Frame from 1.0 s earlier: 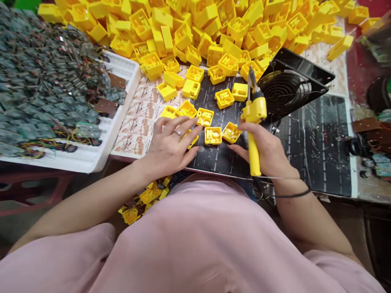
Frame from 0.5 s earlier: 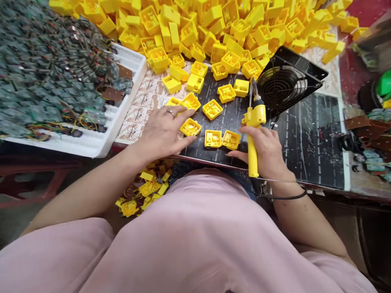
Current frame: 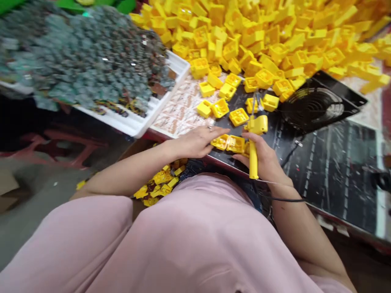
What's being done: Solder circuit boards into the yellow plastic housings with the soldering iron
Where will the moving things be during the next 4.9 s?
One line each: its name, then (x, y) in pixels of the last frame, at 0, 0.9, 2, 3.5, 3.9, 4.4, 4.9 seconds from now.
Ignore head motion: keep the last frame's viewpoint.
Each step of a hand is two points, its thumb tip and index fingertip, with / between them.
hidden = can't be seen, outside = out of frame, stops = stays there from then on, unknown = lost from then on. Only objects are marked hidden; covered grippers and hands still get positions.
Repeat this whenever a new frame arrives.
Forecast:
yellow soldering iron: (255, 132) (261, 136) (261, 138) (254, 123) (248, 127) (306, 152) (266, 161)
yellow plastic housing: (247, 148) (258, 150) (255, 153) (236, 147) (237, 148) (253, 151) (253, 151)
small green circuit board with wires: hidden hidden hidden (183, 96) (189, 140) (197, 140) (203, 141)
left hand: (210, 145)/(227, 132) (168, 185)/(173, 176) (153, 195)/(153, 198) (191, 100)/(191, 96) (198, 139)/(196, 130) (208, 136)/(206, 140) (211, 136)/(210, 142)
right hand: (234, 155)/(239, 138) (237, 156)/(249, 137) (240, 154)/(246, 139) (223, 149)/(233, 130) (224, 148)/(228, 139) (300, 167)/(316, 142) (261, 168)/(272, 153)

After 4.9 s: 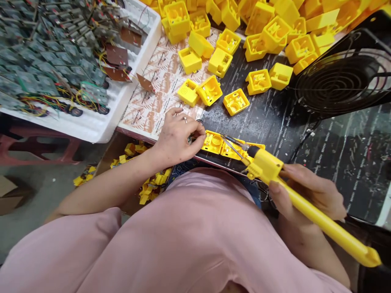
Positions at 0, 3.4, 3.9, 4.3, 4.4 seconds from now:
yellow soldering iron: (272, 173) (302, 162) (294, 180) (274, 176) (276, 178)
right hand: (264, 177)/(282, 167) (296, 166)/(323, 154) (288, 189)/(311, 180) (268, 183)/(280, 192) (274, 185)/(285, 193)

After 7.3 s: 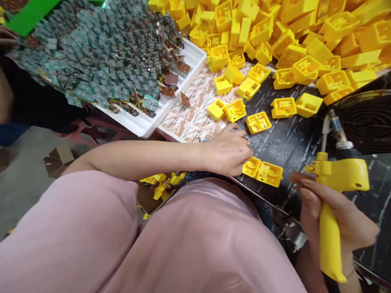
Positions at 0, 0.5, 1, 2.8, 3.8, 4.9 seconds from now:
yellow soldering iron: (291, 178) (292, 165) (318, 167) (386, 228) hidden (310, 216)
yellow plastic housing: (269, 174) (263, 169) (256, 165) stops
yellow plastic housing: (251, 167) (237, 154) (234, 148) hidden hidden hidden
left hand: (239, 161)/(234, 162) (231, 156)/(248, 146) (191, 58)/(188, 62) (247, 152)/(242, 154) (247, 152)/(240, 154) (247, 159)/(241, 165)

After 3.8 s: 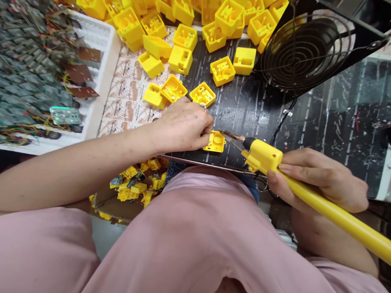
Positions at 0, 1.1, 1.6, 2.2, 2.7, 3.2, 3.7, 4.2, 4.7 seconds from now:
yellow soldering iron: hidden (263, 172) (256, 171) (282, 164) (293, 161) (310, 151) (236, 84) (234, 114) (246, 118)
yellow plastic housing: (214, 142) (214, 142) (214, 142) (214, 142) (199, 127) (143, 158) hidden hidden hidden
yellow plastic housing: hidden hidden hidden hidden (172, 142) (111, 169) hidden hidden hidden
yellow plastic housing: (202, 95) (202, 95) (202, 95) (202, 95) (202, 95) (202, 95) (205, 98) (225, 133) (227, 137)
yellow plastic housing: (174, 90) (174, 90) (174, 90) (174, 90) (174, 90) (174, 90) (188, 99) (192, 120) (199, 134)
yellow plastic housing: (155, 96) (155, 96) (155, 96) (155, 96) (155, 96) (155, 96) (156, 100) (156, 103) (156, 107)
left hand: (204, 132)/(198, 136) (204, 139)/(202, 147) (205, 139)/(201, 145) (204, 138)/(201, 139) (195, 145)/(206, 122) (133, 174)/(152, 145) (193, 111)/(192, 83) (197, 135)/(199, 109) (191, 139)/(199, 107)

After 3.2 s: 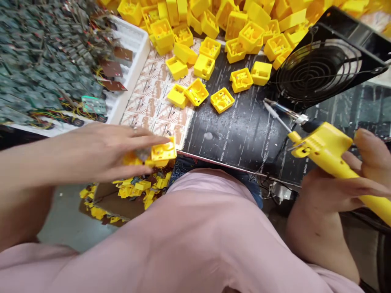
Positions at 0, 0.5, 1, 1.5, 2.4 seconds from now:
yellow soldering iron: (327, 151) (259, 91) (253, 117) (263, 122) (244, 120)
yellow plastic housing: (222, 100) (224, 102) (240, 135) (240, 139) (236, 143)
yellow plastic housing: (197, 92) (206, 101) (209, 121) (215, 134) (215, 134)
yellow plastic housing: (178, 96) (178, 99) (179, 102) (179, 106) (183, 126)
left hand: (155, 165)/(171, 140) (209, 113)/(211, 88) (213, 134)/(216, 111) (207, 138)/(218, 109) (181, 136)/(184, 120)
right hand: (361, 185)/(364, 142) (231, 110)/(236, 102) (235, 142)/(233, 127) (232, 146)/(241, 129) (222, 150)/(223, 129)

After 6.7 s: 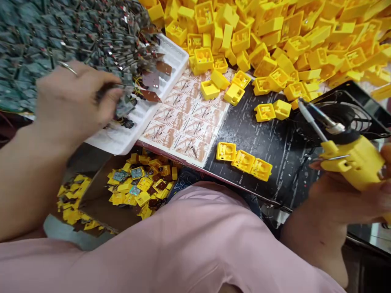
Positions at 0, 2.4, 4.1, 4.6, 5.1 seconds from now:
yellow soldering iron: (357, 164) (326, 167) (267, 178) (261, 179) (287, 179)
small green circuit board with wires: (124, 106) (198, 95) stops
left hand: (121, 92)/(117, 77) (207, 131)/(198, 138) (215, 144)/(212, 149) stops
right hand: outside/(377, 137) (355, 206)/(349, 158) (258, 187)/(276, 193) (253, 191)/(269, 196) (274, 185)/(284, 189)

